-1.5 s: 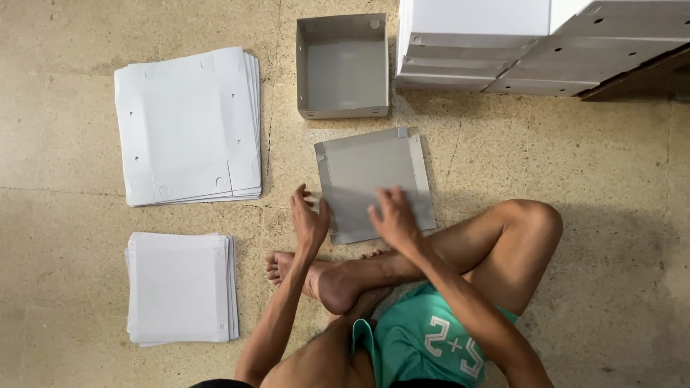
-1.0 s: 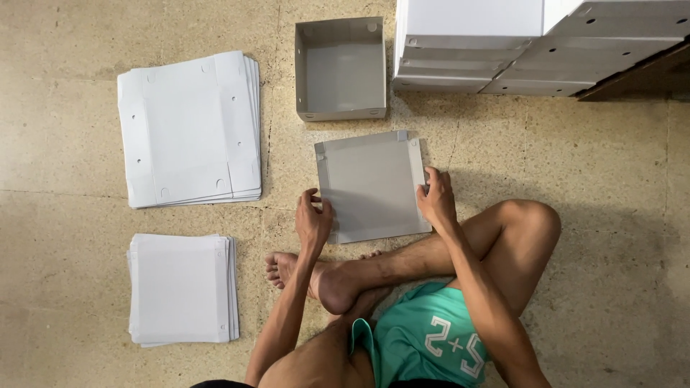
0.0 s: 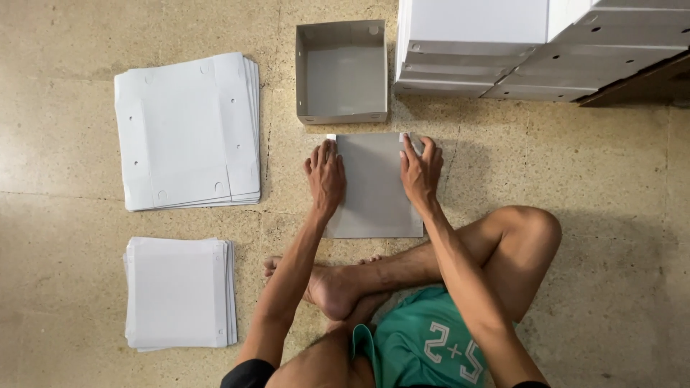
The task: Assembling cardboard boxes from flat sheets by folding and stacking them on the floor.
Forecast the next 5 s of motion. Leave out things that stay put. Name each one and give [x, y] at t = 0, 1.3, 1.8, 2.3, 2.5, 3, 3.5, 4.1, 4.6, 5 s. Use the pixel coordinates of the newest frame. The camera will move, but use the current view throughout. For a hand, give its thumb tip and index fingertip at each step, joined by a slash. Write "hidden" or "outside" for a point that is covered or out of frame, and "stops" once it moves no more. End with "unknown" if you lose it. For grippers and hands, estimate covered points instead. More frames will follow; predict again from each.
left hand: [339, 156]/[335, 141] [330, 189]/[319, 171] [333, 182]/[337, 178] [334, 185]/[335, 157] [335, 184]/[334, 157] [331, 236]/[327, 210] [329, 220]/[335, 208] [346, 181]/[337, 155] [340, 160]/[341, 158] [336, 159]/[329, 133]
right hand: [402, 152]/[403, 137] [410, 181]/[418, 162] [401, 172]/[404, 164] [405, 171]/[406, 160] [405, 172]/[409, 160] [404, 171]/[409, 164] [407, 169]/[408, 163] [404, 169]/[406, 146] [397, 164]/[400, 147] [406, 157]/[409, 142]

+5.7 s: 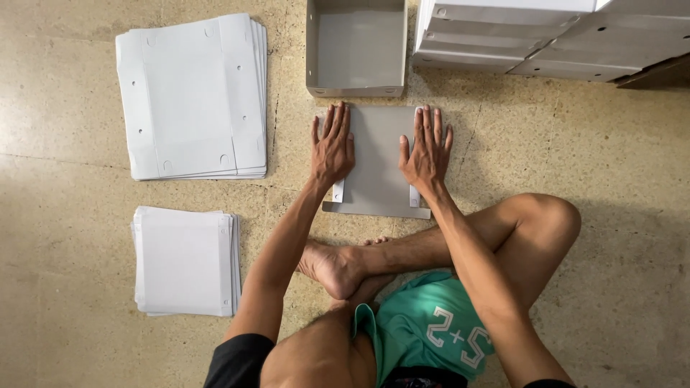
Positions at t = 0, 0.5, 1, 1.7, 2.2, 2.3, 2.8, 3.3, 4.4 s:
left hand: [351, 136]/[348, 108] [357, 136]/[347, 108] [360, 137]/[347, 108] [361, 137]/[348, 107] [355, 138]/[342, 107] [337, 141]/[326, 117] [335, 205]/[328, 204] [345, 214]/[341, 205] [358, 226]/[340, 206]
right hand: [403, 137]/[419, 111] [399, 145]/[420, 118] [390, 163]/[420, 134] [391, 133]/[418, 105] [421, 127]/[440, 103] [440, 142]/[451, 125] [423, 214]/[434, 213] [409, 211]/[421, 207] [376, 223]/[409, 207]

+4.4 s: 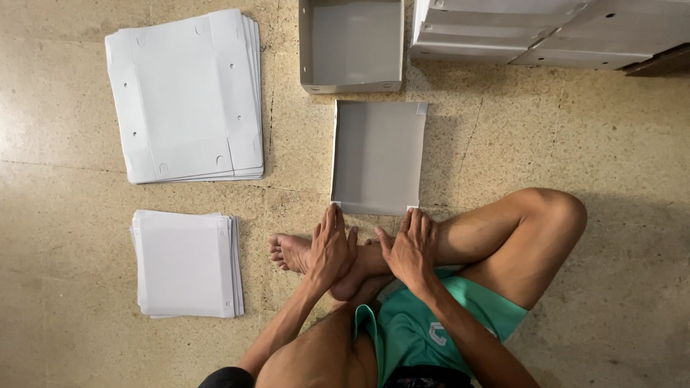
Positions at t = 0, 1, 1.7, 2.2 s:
left hand: [357, 230]/[339, 210] [357, 230]/[339, 209] [354, 229]/[344, 216] [339, 222]/[332, 204]
right hand: [375, 228]/[409, 210] [374, 230]/[406, 217] [388, 232]/[410, 220] [415, 227]/[423, 222]

